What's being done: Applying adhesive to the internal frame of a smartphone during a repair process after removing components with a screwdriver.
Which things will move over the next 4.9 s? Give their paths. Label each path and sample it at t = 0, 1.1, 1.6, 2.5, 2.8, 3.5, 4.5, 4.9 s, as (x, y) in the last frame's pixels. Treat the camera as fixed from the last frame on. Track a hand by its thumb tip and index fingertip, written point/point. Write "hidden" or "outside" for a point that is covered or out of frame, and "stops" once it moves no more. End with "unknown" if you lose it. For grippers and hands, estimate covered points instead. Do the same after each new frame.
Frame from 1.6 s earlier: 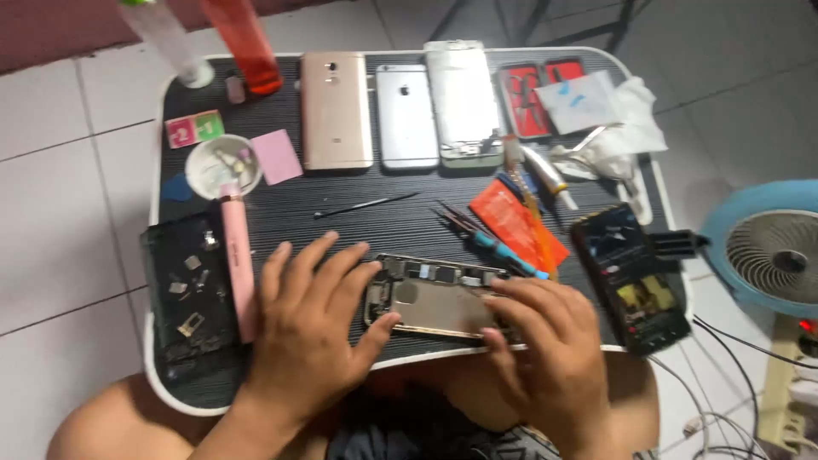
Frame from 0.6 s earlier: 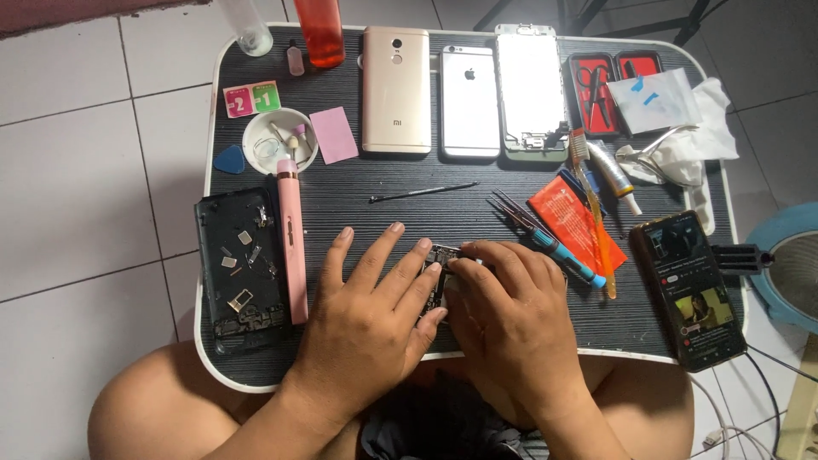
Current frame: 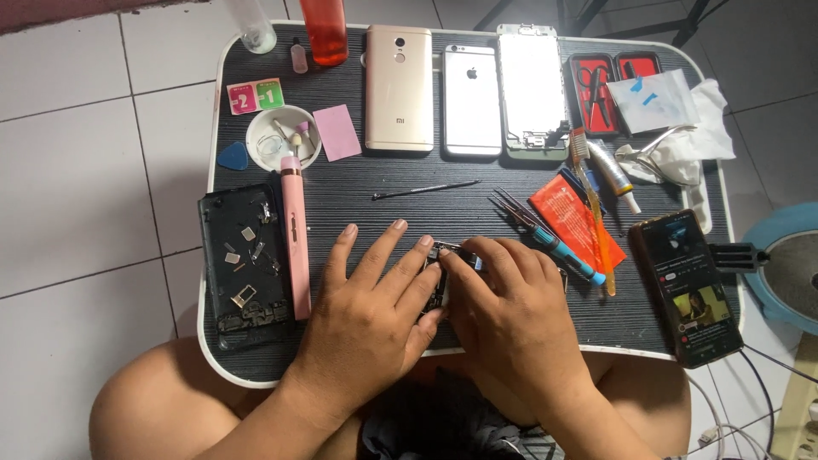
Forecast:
opened gold phone chassis: (473, 281) (479, 287) (484, 288) (483, 290) (486, 292) (482, 290) (489, 293) (490, 301)
left hand: (437, 314)/(439, 265) (438, 313)/(438, 259) (441, 315)/(439, 260) (444, 317)/(436, 260) (447, 313)/(438, 261) (447, 313)/(450, 264) (454, 315)/(441, 260) (460, 324)/(446, 268)
right hand: (456, 292)/(445, 255) (429, 368)/(445, 259) (462, 287)/(450, 267) (463, 295)/(446, 265) (458, 291)/(464, 285) (464, 303)/(456, 267) (463, 307)/(449, 265) (472, 310)/(463, 280)

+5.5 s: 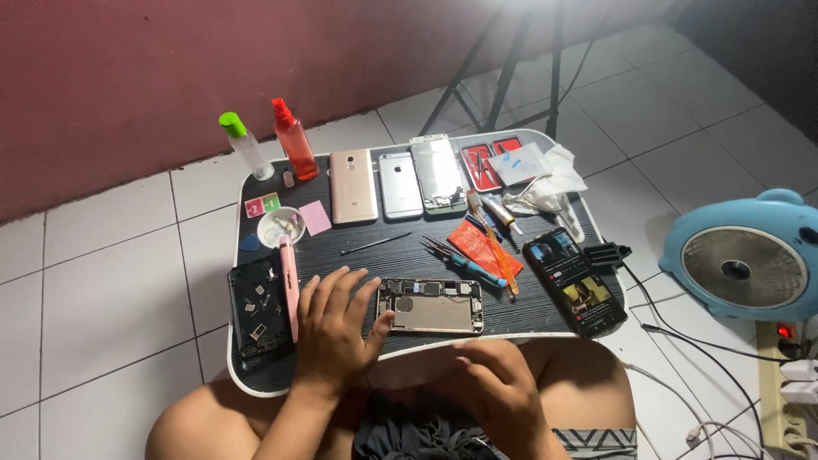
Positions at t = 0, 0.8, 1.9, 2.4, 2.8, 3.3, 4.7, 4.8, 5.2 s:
blue precision screwdriver: (473, 267) (473, 267) (457, 265) (453, 262) (446, 262) (438, 262) (442, 338) (442, 340) (490, 293)
dark tweezers: (446, 249) (446, 249) (446, 249) (446, 249) (416, 245) (418, 245) (425, 248) stops
left hand: (390, 313)/(376, 283) (357, 357)/(356, 355) (382, 328)/(379, 318) (402, 300)/(395, 279) (406, 276)/(409, 249) (410, 268)/(409, 257) (387, 376)/(389, 346) (387, 378)/(388, 351) (399, 350)/(382, 316)
right hand: (460, 371)/(461, 363) (517, 398)/(494, 404) (433, 263)/(434, 263) (435, 267)/(438, 262) (448, 272)/(443, 266) (433, 263)/(432, 257) (445, 350)/(437, 331) (444, 351)/(437, 337) (483, 303)/(486, 274)

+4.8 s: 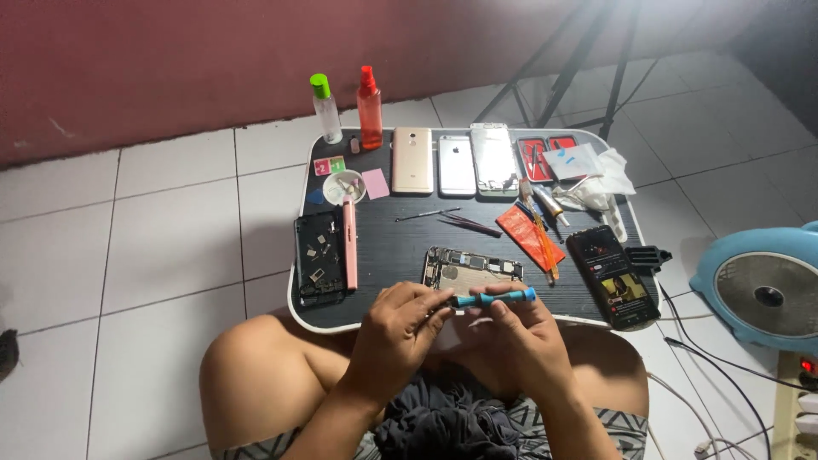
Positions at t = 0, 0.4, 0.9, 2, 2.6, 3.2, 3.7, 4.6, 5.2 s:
blue precision screwdriver: (491, 298) (534, 265) (538, 232) (522, 221) (516, 223) (472, 204) (338, 201) (339, 231) (332, 232)
left hand: (448, 314)/(452, 291) (453, 299)/(439, 269) (463, 309)/(451, 267) (333, 244)/(330, 226) (346, 237)/(323, 214) (341, 252)/(326, 219) (296, 261)/(289, 236) (284, 279)/(287, 253) (298, 274)/(288, 255)
right hand: (494, 306)/(487, 294) (532, 271)/(537, 248) (530, 242)/(567, 213) (521, 233)/(553, 204) (518, 234)/(549, 203) (486, 221)/(511, 185) (349, 224)/(363, 204) (348, 253)/(364, 243) (340, 258)/(355, 243)

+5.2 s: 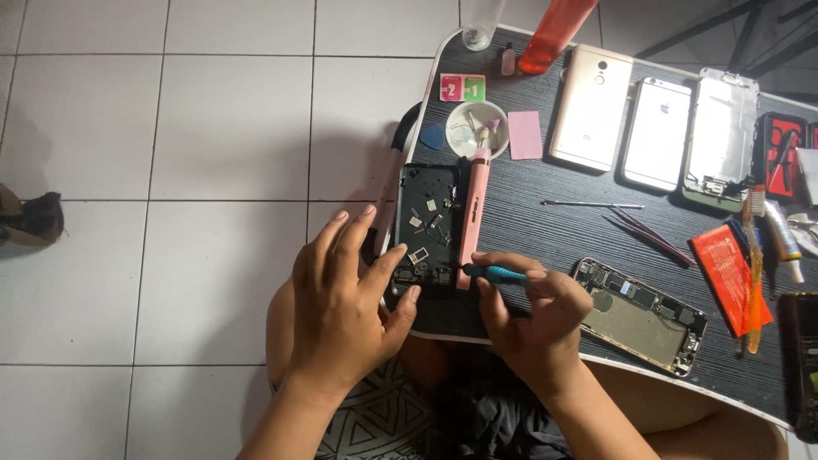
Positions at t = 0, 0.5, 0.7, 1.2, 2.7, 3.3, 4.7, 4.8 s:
opened gold phone chassis: (636, 317) (636, 317) (636, 317) (632, 318) (661, 334) (642, 329) (658, 322) (657, 323)
blue precision screwdriver: (509, 275) (590, 290) (742, 296) (734, 280) (685, 266) hidden hidden hidden
left hand: (411, 286)/(400, 249) (484, 282)/(472, 258) (580, 304)/(571, 305) (642, 363)/(617, 291) (619, 355)/(644, 307) (598, 279)/(624, 283) (602, 340)/(646, 298) (603, 339)/(647, 297)
right hand: (485, 287)/(532, 291) (555, 299)/(622, 292) (687, 296)/(817, 287) (680, 280)/(803, 268) (703, 271)/(722, 275) (724, 271)/(708, 254) (668, 271)/(722, 269) (703, 278)/(709, 261)

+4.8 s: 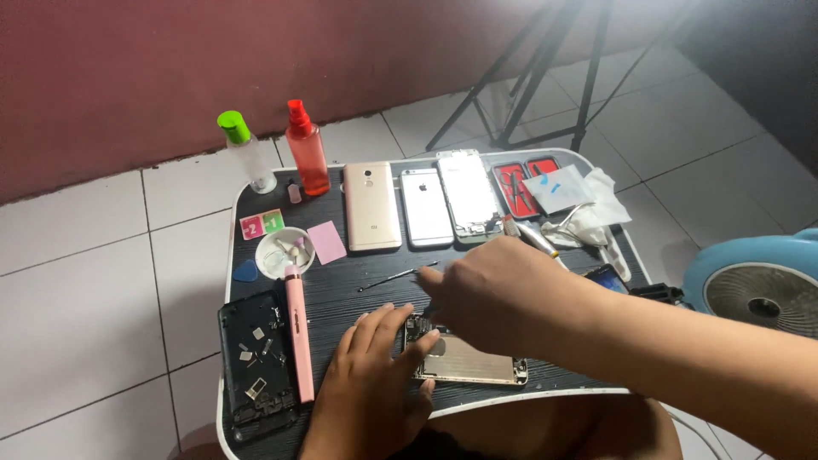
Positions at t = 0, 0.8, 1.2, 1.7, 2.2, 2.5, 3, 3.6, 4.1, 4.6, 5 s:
opened gold phone chassis: (465, 353) (466, 354) (465, 352) (466, 352) (431, 338) (395, 361) (386, 375) (384, 374) (442, 339) (451, 336) (449, 336)
blue precision screwdriver: hidden hidden hidden (499, 282) (511, 286) (408, 270) (320, 266) (440, 248) (510, 257) (519, 266) (519, 264)
left hand: (424, 389)/(432, 337) (431, 384)/(417, 359) (430, 390)/(417, 354) (434, 395)/(414, 358) (399, 328)/(375, 280) (322, 344)/(351, 294) (314, 356)/(342, 323) (303, 354)/(342, 302) (385, 279)/(428, 256) (399, 282)/(437, 257) (398, 282)/(433, 258)
right hand: (459, 305)/(454, 291) (460, 295)/(450, 292) (425, 315)/(452, 296) (504, 298)/(486, 267) (516, 286)/(514, 285) (398, 271)/(390, 263) (302, 269)/(320, 275) (427, 257)/(439, 256) (503, 258)/(526, 227) (495, 278)/(552, 248) (492, 277)/(549, 247)

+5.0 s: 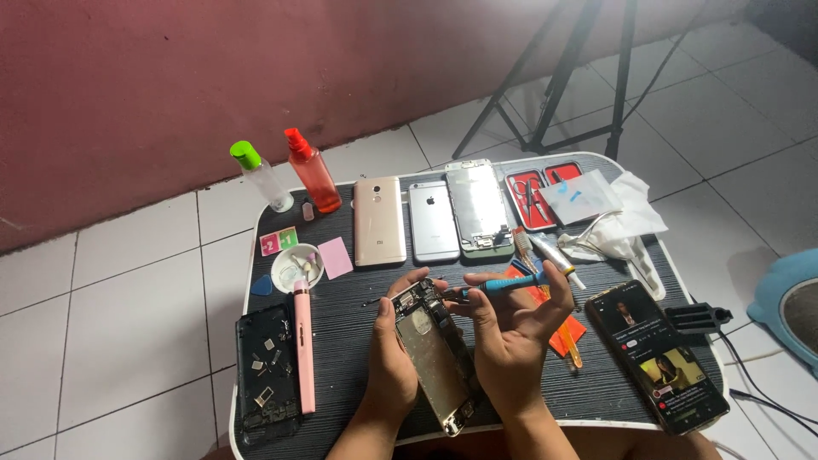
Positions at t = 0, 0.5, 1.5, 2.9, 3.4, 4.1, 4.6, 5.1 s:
blue precision screwdriver: (501, 284) (496, 288) (481, 302) (503, 303) (496, 306) (496, 307) (498, 308) (477, 269)
left hand: (384, 300)/(425, 274) (381, 302)/(424, 266) (382, 298)/(422, 264) (389, 294)/(432, 277) (390, 298)/(434, 281) (391, 299)/(433, 282) (390, 300)/(431, 283) (365, 303)/(407, 278)
right hand: (474, 296)/(533, 266) (496, 295)/(529, 275) (494, 303)/(529, 307) (490, 322)/(503, 292) (491, 326)/(502, 295) (488, 316)/(520, 317) (499, 326)/(511, 316) (481, 285)/(477, 268)

